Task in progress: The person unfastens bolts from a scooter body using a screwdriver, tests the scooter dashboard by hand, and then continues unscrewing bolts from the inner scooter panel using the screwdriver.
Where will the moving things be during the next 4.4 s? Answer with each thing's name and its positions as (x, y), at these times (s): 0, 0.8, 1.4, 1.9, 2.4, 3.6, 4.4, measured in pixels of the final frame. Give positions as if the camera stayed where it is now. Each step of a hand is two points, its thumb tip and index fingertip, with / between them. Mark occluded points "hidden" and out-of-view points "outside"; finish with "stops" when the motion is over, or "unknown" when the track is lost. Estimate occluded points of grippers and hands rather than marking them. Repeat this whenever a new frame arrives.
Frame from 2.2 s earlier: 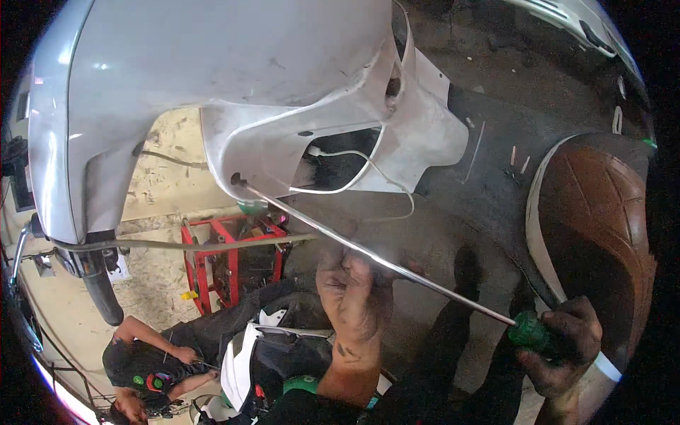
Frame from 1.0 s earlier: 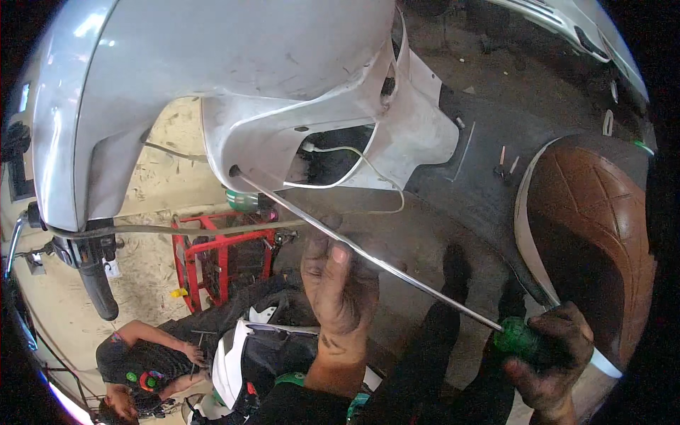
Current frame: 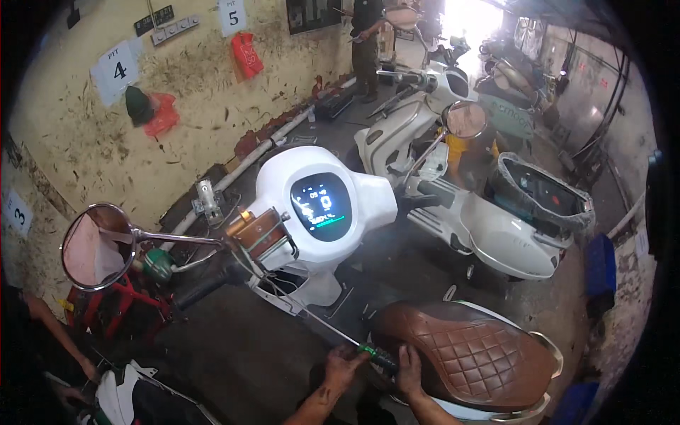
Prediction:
long screwdriver with green and black handle: (346, 337) (346, 337) (341, 340) (344, 337) (346, 339) (349, 339) (469, 286)
left hand: (368, 351)/(362, 343) (364, 348)/(360, 342) (361, 341)/(353, 335) (364, 344)/(366, 339) (352, 345)/(349, 343) (364, 349)/(363, 353) (187, 323)/(144, 314)
right hand: (393, 353)/(390, 352) (388, 354)/(380, 356) (376, 362)/(379, 353) (387, 347)/(370, 360) (376, 345)/(364, 354) (385, 362)/(387, 361) (462, 319)/(462, 318)

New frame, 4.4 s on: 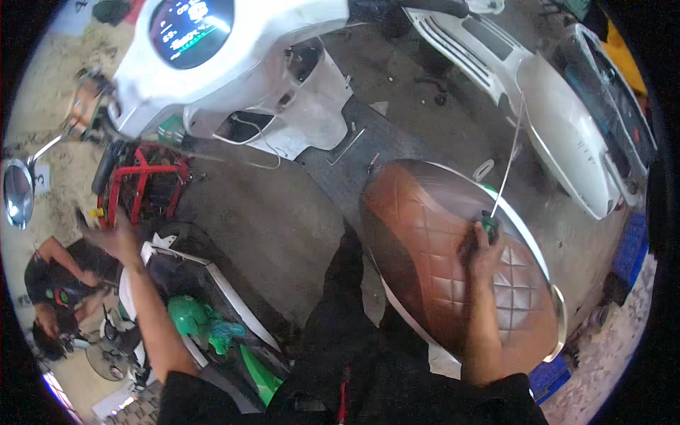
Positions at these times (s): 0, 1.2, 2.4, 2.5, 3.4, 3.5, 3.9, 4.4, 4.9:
long screwdriver with green and black handle: (506, 175) (463, 112) (421, 136) (421, 136) (413, 129) (411, 128) (385, 100) (366, 70) (366, 67)
small dark screw: hidden hidden (359, 99) (358, 97) (346, 85) (344, 79) (309, 59) (277, 14) (277, 14)
left hand: (125, 201)/(94, 206) (346, 194)/(336, 194) (351, 102)/(357, 104) (349, 99)/(357, 100) (340, 83)/(349, 85) (337, 78)/(346, 80) (313, 55)/(326, 52) (294, 33)/(304, 22) (302, 37)/(312, 22)
right hand: (480, 223)/(484, 219) (475, 164)/(486, 158) (463, 176)/(462, 156) (464, 175)/(462, 157) (465, 175)/(466, 154) (466, 176)/(466, 155) (461, 175)/(466, 163) (434, 155)/(446, 132) (468, 110)/(450, 116)

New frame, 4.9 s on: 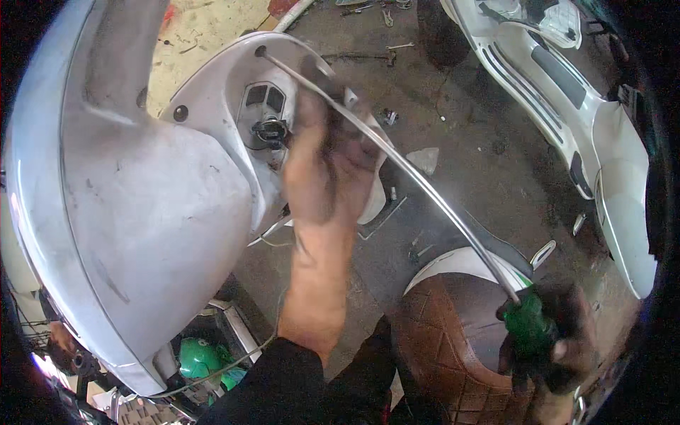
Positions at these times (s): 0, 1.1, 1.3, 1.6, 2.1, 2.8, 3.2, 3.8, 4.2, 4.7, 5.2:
long screwdriver with green and black handle: (438, 202) (444, 212) (446, 215) (444, 216) (443, 214) (448, 200) (450, 176) (466, 156) (477, 155) (502, 148) (502, 207)
left hand: (304, 111)/(324, 73) (528, 348)/(524, 252) (517, 356)/(526, 262) (526, 343)/(532, 266) (516, 343)/(523, 266) (518, 326)/(533, 262) (520, 314)/(529, 254) (530, 316)/(533, 245) (526, 323)/(530, 256) (527, 300)/(533, 247) (358, 239)/(350, 242)
right hand: (579, 315)/(544, 271) (542, 349)/(550, 309) (580, 310)/(528, 313) (558, 331)/(527, 317) (559, 331)/(554, 301) (571, 302)/(518, 307) (579, 310)/(550, 295) (566, 302)/(550, 279) (568, 317)/(547, 279) (588, 274)/(561, 272) (552, 257)/(561, 240)

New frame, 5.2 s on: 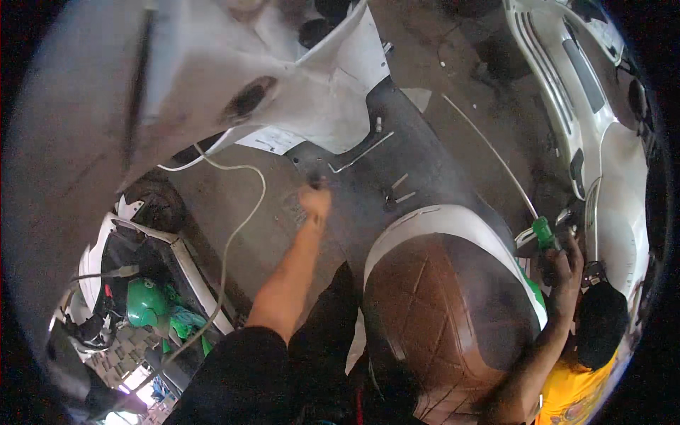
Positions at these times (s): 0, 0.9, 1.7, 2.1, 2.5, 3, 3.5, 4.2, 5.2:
long screwdriver with green and black handle: (511, 175) (520, 177) (517, 176) (516, 175) (516, 177) (496, 231) (498, 236) (450, 138) (439, 138)
small dark screw: hidden hidden hidden hidden hidden (387, 139) (400, 135) (383, 71) (383, 63)
left hand: (327, 174)/(315, 176) (338, 162)/(323, 160) (325, 163)/(314, 169) (336, 162)/(320, 164) (334, 181)/(335, 182) (376, 146)/(390, 147) (389, 134)/(404, 137) (381, 73)/(389, 78) (411, 97)/(419, 104)
right hand: (558, 249)/(564, 233) (558, 255)/(565, 238) (556, 255)/(566, 239) (554, 256)/(565, 239) (553, 252)/(566, 237) (541, 315)/(555, 289) (543, 319)/(557, 296) (484, 192)/(492, 177) (465, 192)/(472, 172)

